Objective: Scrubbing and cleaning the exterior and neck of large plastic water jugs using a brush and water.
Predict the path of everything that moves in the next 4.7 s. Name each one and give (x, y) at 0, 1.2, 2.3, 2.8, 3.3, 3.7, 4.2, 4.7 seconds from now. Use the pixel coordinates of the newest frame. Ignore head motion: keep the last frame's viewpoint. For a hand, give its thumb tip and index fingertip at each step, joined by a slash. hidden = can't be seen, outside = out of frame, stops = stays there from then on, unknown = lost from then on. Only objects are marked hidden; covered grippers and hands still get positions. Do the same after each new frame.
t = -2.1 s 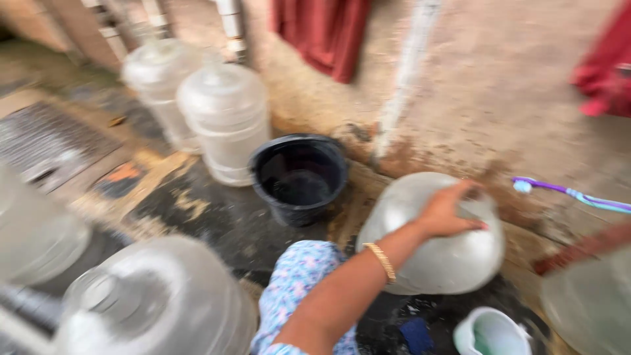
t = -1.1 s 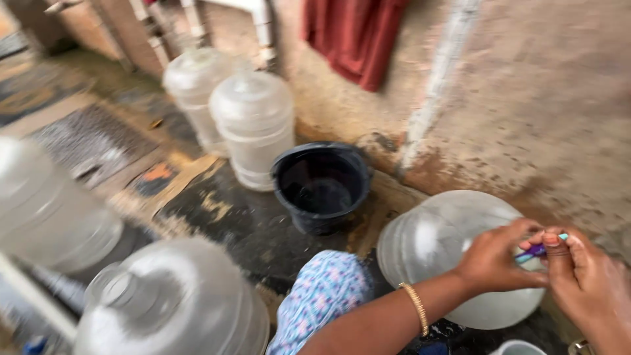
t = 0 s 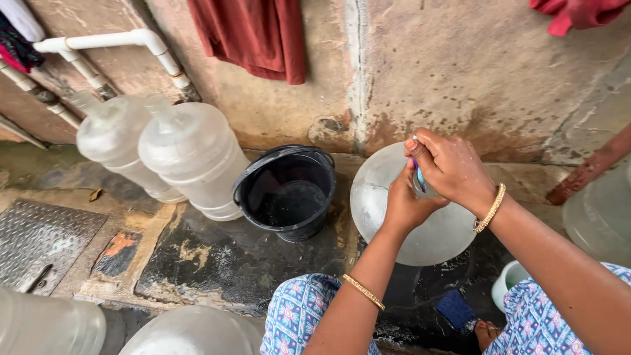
large translucent water jug with white tap: (412, 207) (469, 211) (464, 214) (451, 208) (419, 213) (414, 210) (418, 214) (415, 216)
purple and light blue toothbrush: (419, 176) (507, 196) (489, 203) (472, 212) (455, 204) (471, 197) (459, 213) (454, 200)
left hand: (450, 199)/(424, 159) (508, 232)/(508, 187) (503, 232)/(499, 186) (479, 233)/(476, 199) (461, 238)/(479, 181) (473, 214)/(466, 185) (470, 225)/(468, 187) (460, 215)/(457, 167)
right hand: (412, 143)/(415, 151) (518, 176)/(510, 181) (495, 185)/(489, 185) (468, 202)/(465, 201) (469, 185)/(462, 189) (487, 179)/(472, 188) (471, 186)/(464, 192) (458, 177)/(451, 188)

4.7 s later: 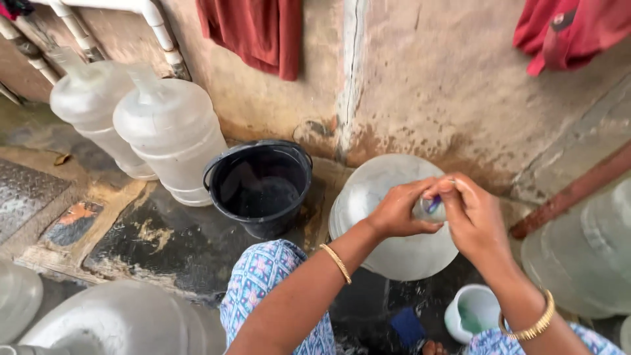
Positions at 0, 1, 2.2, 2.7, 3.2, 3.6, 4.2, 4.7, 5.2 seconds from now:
large translucent water jug with white tap: (395, 217) (404, 210) (389, 205) (388, 206) (394, 210) (403, 206) (403, 204) (410, 201) (402, 212)
purple and light blue toothbrush: (435, 202) (433, 210) (458, 200) (432, 207) (430, 206) (426, 204) (452, 198) (431, 200) (431, 207)
left hand: (437, 221)/(440, 175) (444, 221)/(442, 201) (436, 220)/(441, 194) (433, 221)/(441, 193) (432, 227)/(434, 187) (447, 219)/(453, 179) (442, 216)/(440, 197) (445, 213)/(440, 190) (436, 217)/(439, 181)
right hand: (441, 180)/(433, 191) (449, 193)/(444, 194) (481, 186)/(468, 188) (443, 191)/(439, 190) (439, 195)/(434, 194) (436, 192)/(432, 192) (466, 185)/(454, 187) (441, 193)/(434, 187) (437, 197)/(432, 195)

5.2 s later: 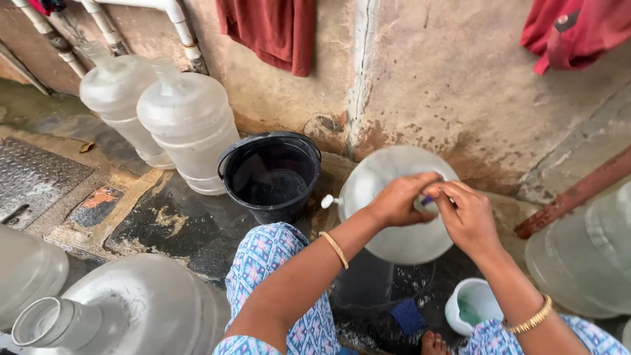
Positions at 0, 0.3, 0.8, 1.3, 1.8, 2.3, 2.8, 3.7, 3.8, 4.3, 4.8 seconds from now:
large translucent water jug with white tap: (400, 205) (399, 204) (405, 212) (411, 211) (413, 208) (415, 211) (412, 206) (403, 207) (404, 204) (419, 209) (417, 210)
purple and light blue toothbrush: (428, 200) (427, 199) (452, 205) (439, 199) (459, 194) (441, 206) (441, 199) (445, 200) (430, 200) (438, 204) (448, 200)
left hand: (434, 210)/(437, 175) (449, 215)/(452, 184) (449, 223)/(444, 194) (441, 218)/(449, 181) (455, 218)/(453, 192) (452, 222)/(449, 196) (442, 219)/(458, 187) (444, 214)/(447, 189) (440, 213)/(434, 178) (455, 218)/(458, 179) (456, 215)/(460, 184)
right hand: (434, 190)/(430, 189) (437, 193)/(434, 189) (466, 185)/(455, 186) (446, 184)/(442, 188) (475, 176)/(466, 177) (451, 187)/(447, 189) (448, 185)/(443, 190) (461, 197)/(448, 191) (442, 196)/(434, 192) (444, 192)/(442, 190) (462, 190)/(455, 193)

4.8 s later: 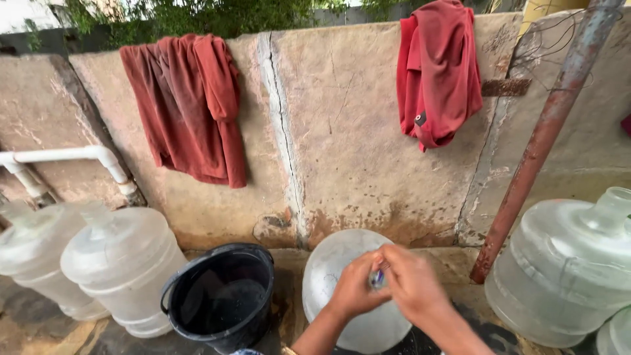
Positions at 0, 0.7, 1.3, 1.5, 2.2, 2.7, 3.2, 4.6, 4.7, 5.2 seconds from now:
large translucent water jug with white tap: (359, 291) (357, 291) (350, 303) (345, 300) (343, 296) (339, 302) (345, 293) (353, 303) (355, 303) (358, 298)
left hand: (392, 287)/(387, 257) (389, 291)/(373, 256) (391, 292)/(383, 260) (387, 289)/(377, 262) (383, 290)/(374, 263) (382, 303)/(379, 251) (377, 285)/(365, 257) (392, 295)/(386, 269) (392, 294)/(385, 267) (389, 286)/(377, 261)
right hand: (385, 264)/(381, 268) (370, 259)/(373, 265) (382, 265)/(378, 262) (385, 262)/(380, 259) (378, 261)/(373, 262) (371, 261)/(367, 262) (386, 254)/(379, 253) (376, 269)/(372, 266) (383, 265)/(378, 265) (366, 264)/(365, 267)

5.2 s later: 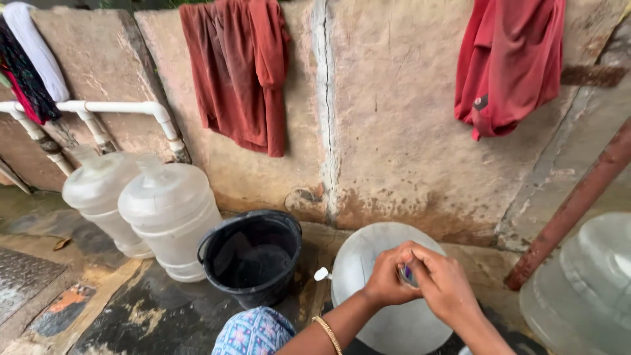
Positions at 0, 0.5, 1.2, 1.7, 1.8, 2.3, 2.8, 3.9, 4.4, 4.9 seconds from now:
large translucent water jug with white tap: (394, 288) (400, 290) (399, 289) (386, 288) (385, 286) (389, 287) (383, 282) (398, 285) (398, 287) (388, 285)
purple and light blue toothbrush: (407, 272) (415, 276) (414, 271) (413, 274) (411, 272) (423, 282) (416, 267) (428, 279) (416, 277) (413, 282)
left hand: (430, 282)/(419, 255) (435, 287)/(432, 266) (430, 289)/(416, 259) (430, 299)/(430, 248) (431, 294)/(429, 257) (436, 296)/(429, 267) (429, 279)/(413, 246) (438, 283)/(429, 267) (430, 285)/(414, 254) (434, 308)/(427, 271)
right hand: (408, 256)/(405, 258) (421, 262)/(418, 257) (415, 256)/(412, 256) (414, 260)/(412, 256) (416, 261)/(415, 256) (442, 269)/(435, 265) (426, 260)/(420, 251) (440, 267)/(437, 264) (422, 267)/(418, 259) (419, 271)/(416, 262)

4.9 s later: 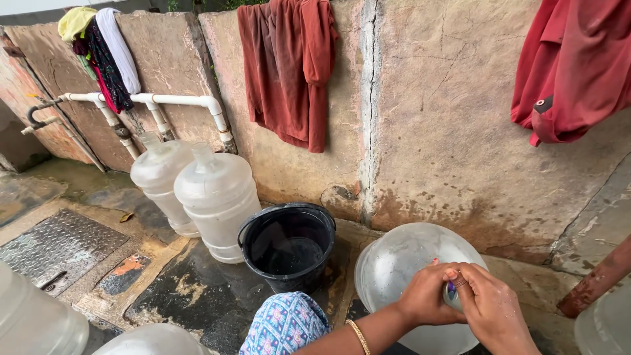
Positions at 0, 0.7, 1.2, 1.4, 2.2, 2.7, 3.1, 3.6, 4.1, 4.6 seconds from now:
large translucent water jug with white tap: (422, 289) (421, 288) (423, 286) (423, 288) (430, 289) (437, 290) (435, 288) (428, 285) (426, 288) (425, 290)
purple and light blue toothbrush: (451, 289) (457, 288) (452, 286) (466, 287) (457, 291) (450, 285) (455, 277) (470, 281) (444, 283) (453, 282)
left hand: (473, 318)/(468, 278) (469, 312)/(461, 280) (469, 303)/(461, 274) (468, 303)/(459, 276) (464, 307)/(472, 274) (471, 295)/(457, 274) (464, 304)/(471, 265) (474, 296)/(461, 274) (463, 290)/(451, 277) (472, 298)/(456, 271)
right hand: (458, 278)/(455, 268) (471, 276)/(463, 270) (463, 275)/(457, 266) (481, 274)/(473, 272) (469, 278)/(463, 275) (455, 270)/(452, 266) (461, 264)/(456, 264) (481, 264)/(473, 265) (458, 272)/(454, 266) (471, 267)/(464, 268)

